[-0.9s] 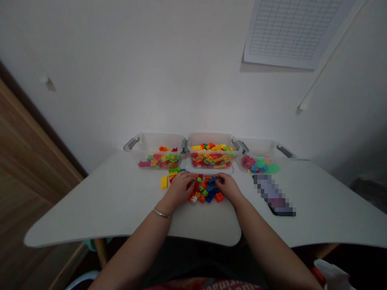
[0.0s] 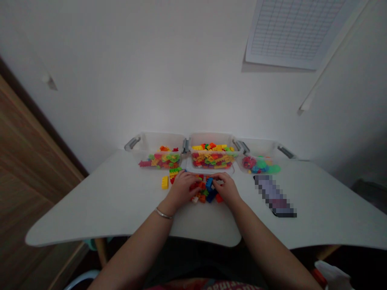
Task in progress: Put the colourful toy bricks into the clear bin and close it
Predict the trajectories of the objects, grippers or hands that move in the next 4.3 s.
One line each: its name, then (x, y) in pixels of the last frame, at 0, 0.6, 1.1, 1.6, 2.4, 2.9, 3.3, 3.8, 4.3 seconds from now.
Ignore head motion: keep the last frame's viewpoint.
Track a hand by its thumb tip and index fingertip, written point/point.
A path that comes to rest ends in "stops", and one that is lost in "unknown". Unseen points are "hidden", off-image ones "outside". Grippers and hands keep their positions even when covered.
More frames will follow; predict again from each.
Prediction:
light blue toy brick: (209, 184) (225, 149) (208, 146) stops
orange toy brick: hidden hidden hidden hidden (208, 185) (214, 170) (227, 150) hidden hidden
left hand: (199, 188)/(201, 183) (195, 183)/(196, 178) (196, 183)/(196, 179) (196, 184)/(198, 179) (197, 185)/(199, 181) (195, 183)/(198, 182) stops
right hand: (214, 181)/(209, 178) (229, 151)/(230, 149) (217, 154)/(216, 149) (215, 169)/(211, 164) (204, 186)/(202, 182) (215, 174)/(215, 170) (228, 154)/(229, 151) (224, 152)/(224, 150) (231, 167)/(226, 166)

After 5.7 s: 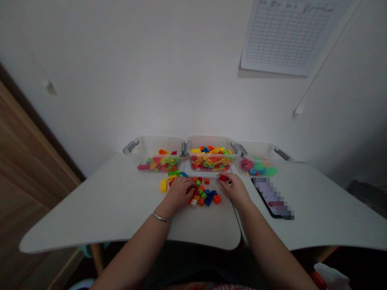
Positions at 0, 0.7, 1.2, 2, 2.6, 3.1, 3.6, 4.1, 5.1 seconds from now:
red toy brick: (223, 178) (216, 152) hidden hidden hidden hidden hidden hidden hidden
small orange toy brick: (207, 182) (207, 182) (207, 182) (211, 182) (211, 182) (217, 184) (227, 169) (212, 149) hidden
right hand: (220, 181)/(219, 176) (215, 155)/(214, 150) (215, 165)/(212, 158) (211, 183)/(206, 177) (213, 184)/(209, 183) (215, 186)/(213, 185) (226, 170)/(227, 168) (213, 162)/(209, 152) (217, 201)/(212, 186)

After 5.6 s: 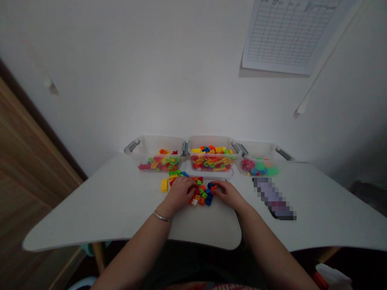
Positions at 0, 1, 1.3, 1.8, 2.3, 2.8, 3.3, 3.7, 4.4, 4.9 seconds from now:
orange square toy brick: (215, 188) (221, 149) hidden hidden hidden hidden hidden hidden hidden hidden
small dark blue toy brick: (210, 186) (210, 186) (210, 186) (210, 183) (213, 183) (230, 160) (225, 151) (220, 151) stops
small light blue toy brick: (208, 192) (208, 192) (208, 192) (208, 192) (208, 192) (208, 192) (208, 192) (208, 192) (210, 189) (215, 186)
right hand: (212, 190)/(210, 184) (222, 151)/(222, 149) (218, 156)/(216, 152) (209, 185)/(205, 183) (212, 188)/(207, 181) (229, 165)/(229, 163) (226, 155)/(224, 151) (223, 163)/(220, 152) (207, 190)/(204, 187) (213, 186)/(212, 183)

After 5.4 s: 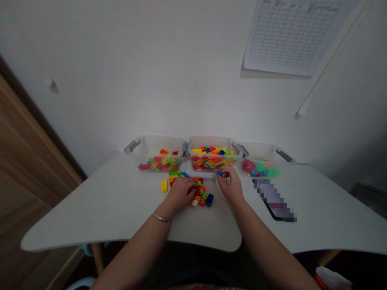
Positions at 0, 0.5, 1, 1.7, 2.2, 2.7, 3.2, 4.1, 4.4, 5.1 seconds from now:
dark blue toy brick: (209, 201) (209, 201) (209, 201) (210, 199) (217, 190) (217, 184) (234, 154) stops
green toy brick: hidden hidden (206, 195) (206, 195) (206, 195) (206, 195) (206, 195) (206, 195) (205, 195) (210, 186)
right hand: (220, 176)/(220, 173) (222, 155)/(218, 153) (211, 161)/(212, 151) (210, 205)/(208, 186) (214, 194)/(210, 186) (216, 186)/(214, 182) (230, 157)/(233, 156) (219, 172)/(217, 164) (205, 195)/(203, 187) (211, 189)/(208, 184)

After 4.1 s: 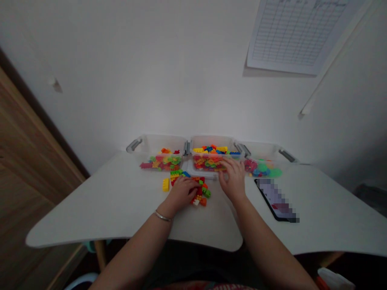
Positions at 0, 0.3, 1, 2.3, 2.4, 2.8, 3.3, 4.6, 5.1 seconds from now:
green toy brick: (207, 194) (207, 194) (212, 186) hidden hidden hidden hidden hidden hidden
small red toy brick: hidden hidden hidden hidden hidden hidden hidden (212, 185) (238, 155)
left hand: (196, 189)/(201, 188) (196, 190)/(201, 189) (196, 190)/(201, 189) (188, 182)/(188, 174) (190, 183)/(190, 177) (191, 182)/(192, 178) (182, 179)/(181, 175) stops
right hand: (221, 171)/(219, 163) (206, 194)/(204, 187) (212, 188)/(210, 183) (225, 160)/(227, 150) (224, 162)/(226, 151) (206, 185)/(202, 177) (207, 188)/(203, 177) (212, 186)/(207, 184) (237, 160)/(237, 158)

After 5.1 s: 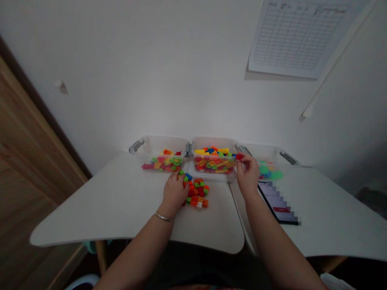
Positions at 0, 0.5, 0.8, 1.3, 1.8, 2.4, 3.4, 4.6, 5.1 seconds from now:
bright orange toy brick: hidden hidden hidden hidden (212, 191) (219, 176) hidden hidden hidden
lime green toy brick: hidden hidden hidden hidden hidden (202, 182) (202, 182) (202, 183) (211, 185)
right hand: (238, 162)/(238, 160) (228, 161)/(227, 152) (226, 166)/(225, 154) (211, 190)/(204, 187) (211, 194)/(204, 188) (219, 179)/(217, 172) (226, 165)/(228, 155) (214, 192)/(199, 185) (216, 187)/(210, 182)

